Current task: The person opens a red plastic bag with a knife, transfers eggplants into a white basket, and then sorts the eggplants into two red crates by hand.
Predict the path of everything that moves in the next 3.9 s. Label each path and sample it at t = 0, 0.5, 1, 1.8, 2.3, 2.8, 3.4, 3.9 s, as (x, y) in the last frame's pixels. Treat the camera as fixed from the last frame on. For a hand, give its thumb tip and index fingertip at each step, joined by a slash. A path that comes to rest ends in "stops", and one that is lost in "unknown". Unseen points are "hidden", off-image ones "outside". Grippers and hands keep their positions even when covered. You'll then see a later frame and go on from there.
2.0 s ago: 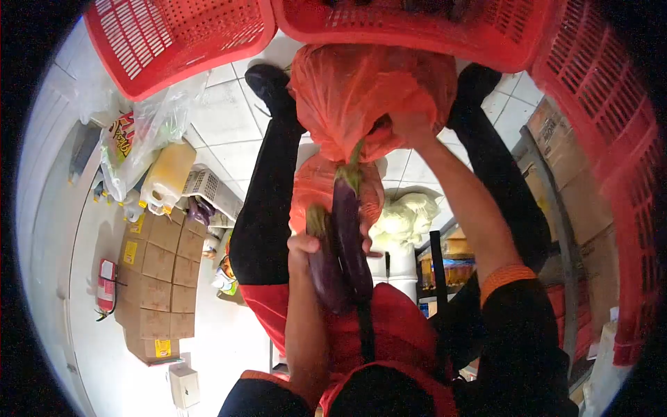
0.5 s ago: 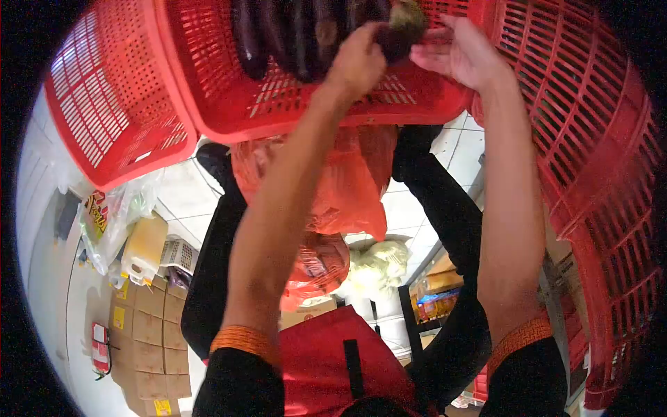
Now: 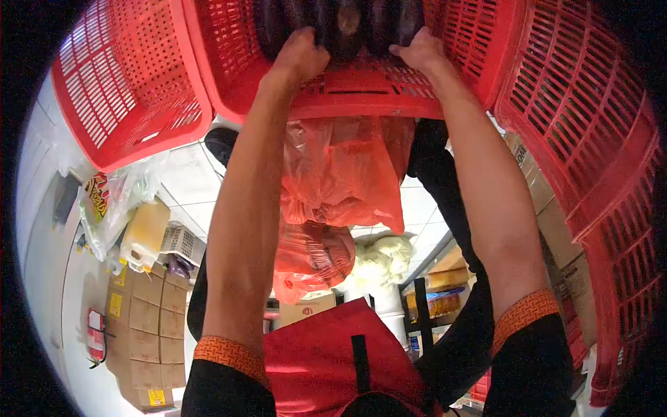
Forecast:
pair of purple eggplants: (354, 26) (313, 44) (313, 44) hidden hidden hidden hidden hidden
long slender eggplant: hidden hidden (287, 313) (191, 310) (170, 271) (166, 276) (166, 276) hidden
plump purple eggplant: hidden hidden hidden hidden hidden hidden (176, 292) (164, 355)
left hand: (320, 40)/(310, 30) (299, 104)/(296, 84) (290, 354)/(268, 289) (191, 304)/(193, 302) (171, 261)/(163, 262) (189, 295)/(189, 295) (168, 289)/(168, 295) (148, 376)/(122, 347)
right hand: (394, 40)/(424, 25) outside (356, 319)/(380, 225) (343, 231)/(358, 222) (224, 209)/(235, 197) (235, 287)/(247, 276) (222, 292)/(229, 281) (170, 372)/(169, 336)

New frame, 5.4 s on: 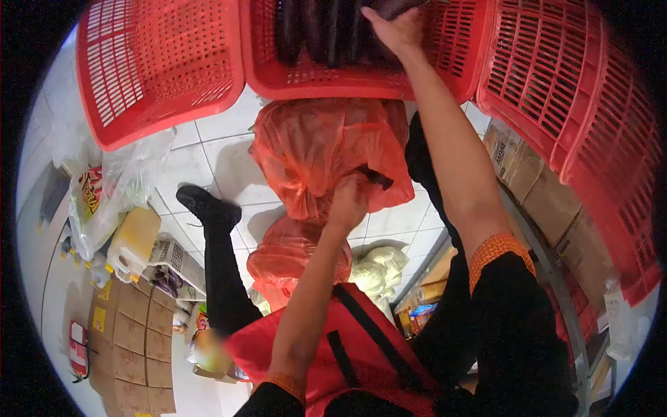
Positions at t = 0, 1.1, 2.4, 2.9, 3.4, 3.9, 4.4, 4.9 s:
red plastic bag: (328, 151) (329, 153) (336, 149) (359, 144) (359, 144) (359, 144) (339, 147) (337, 155)
plump purple eggplant: (394, 8) (422, 54) (425, 59) stops
pair of dark eggplants: hidden hidden (374, 186) (416, 248) (336, 27) (336, 31) (346, 57) (346, 57)
left hand: (362, 190)/(362, 175) (350, 170)/(340, 162) (368, 214)/(369, 169) (392, 252)/(456, 222) (295, 39)/(319, 26) (298, 32)/(298, 14) (328, 173)/(323, 163) (281, 187)/(287, 163)
right hand: (380, 17)/(419, 6) (431, 29)/(456, 10) (404, 195)/(397, 163) (461, 267)/(463, 220) (351, 27)/(363, 20) (382, 7)/outside (368, 173)/(362, 176) (372, 230)/(367, 219)

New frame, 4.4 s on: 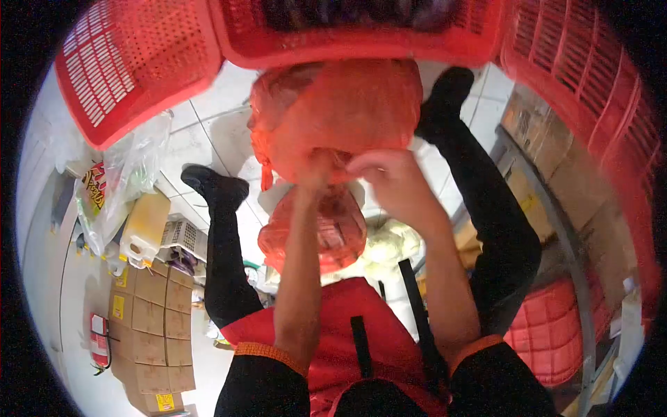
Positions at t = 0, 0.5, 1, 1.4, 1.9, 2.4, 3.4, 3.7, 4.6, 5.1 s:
red plastic bag: (336, 117) (337, 126) (327, 131) (327, 131) (361, 137) (341, 128) (299, 113) stops
short dark eggplant: hidden hidden hidden hidden hidden hidden (321, 143) (333, 97) hidden hidden
left hand: (332, 144)/(326, 132) (280, 162)/(284, 136) (284, 208)/(288, 189) (264, 214)/(257, 202) (363, 214)/(375, 180) (365, 170)/(367, 145) (349, 135)/(350, 122) (356, 108)/(358, 97) unknown
right hand: (371, 145)/(363, 150) (383, 205)/(377, 192) (303, 172)/(293, 142) (326, 187)/(311, 165) (382, 234)/(367, 209) unknown

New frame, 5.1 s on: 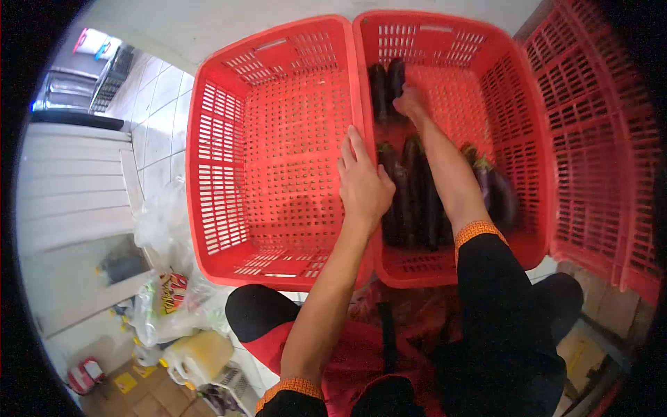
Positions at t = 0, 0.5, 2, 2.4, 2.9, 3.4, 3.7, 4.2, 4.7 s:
short dark eggplant: (396, 81) (401, 94) stops
small curved eggplant: hidden hidden hidden (402, 321) (568, 304) (419, 133) (419, 133) (419, 133) (438, 105)
straight purple eggplant: hidden hidden hidden hidden (456, 307) (456, 307) (372, 314) (376, 346) (407, 109)
left hand: (378, 164)/(348, 125) (431, 208)/(454, 192) (368, 333)/(380, 334) (368, 327)/(383, 327) (381, 302)/(404, 294) (390, 281)/(403, 262) (395, 295)/(401, 288) (379, 234)/(381, 217) (383, 183)/(354, 143)
right hand: (395, 96)/(402, 82) (463, 199)/(463, 184) (383, 307)/(378, 291) (418, 330)/(404, 315) (550, 299)/(557, 290) (452, 184)/(457, 157) (408, 332)/(399, 318) (396, 361)/(395, 333) (423, 90)/(444, 75)

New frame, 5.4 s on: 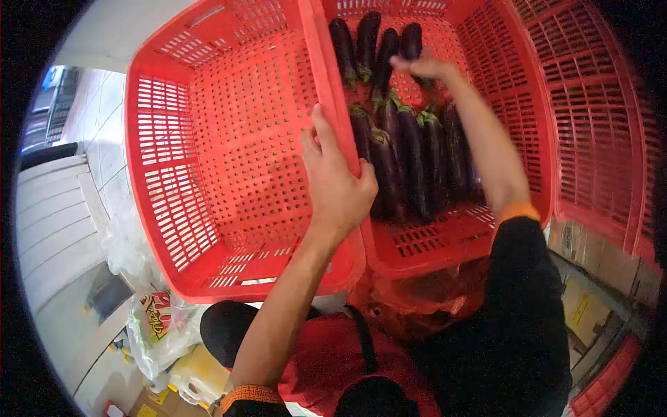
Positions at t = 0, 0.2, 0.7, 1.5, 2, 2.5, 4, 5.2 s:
red plastic bag: (417, 300) (417, 300) (417, 300) (422, 310) (423, 319) (426, 381) hidden hidden
straight purple eggplant: (385, 63) (381, 58) (388, 49) stops
left hand: (357, 157)/(314, 106) (358, 156)/(313, 106) (358, 157)/(314, 106) (413, 310)/(433, 288) (393, 274)/(375, 243) (334, 354)/(358, 348) unknown
right hand: (390, 58)/(415, 41) (368, 69)/(410, 41) (401, 52)/(409, 38) (395, 348)/(413, 314) (412, 407)/(415, 403) unknown

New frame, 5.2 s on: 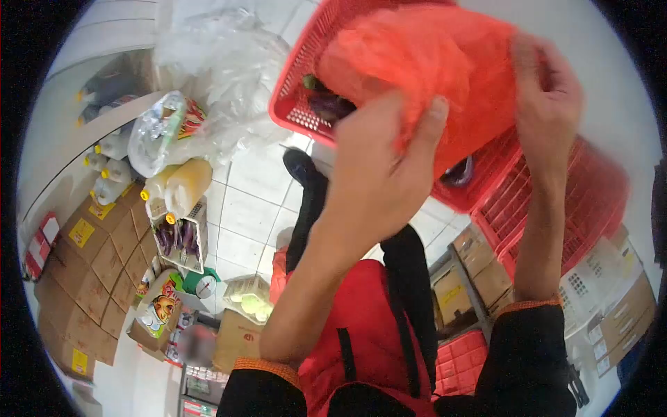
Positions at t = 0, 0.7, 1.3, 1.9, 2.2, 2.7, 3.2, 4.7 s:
red plastic bag: (438, 78) outside (247, 52) stops
small purple eggplant: hidden hidden (394, 112) (488, 111) (485, 91) (478, 100) (478, 100) hidden
pair of thick eggplants: hidden hidden hidden (390, 75) (417, 53) (503, 113) (496, 113) hidden

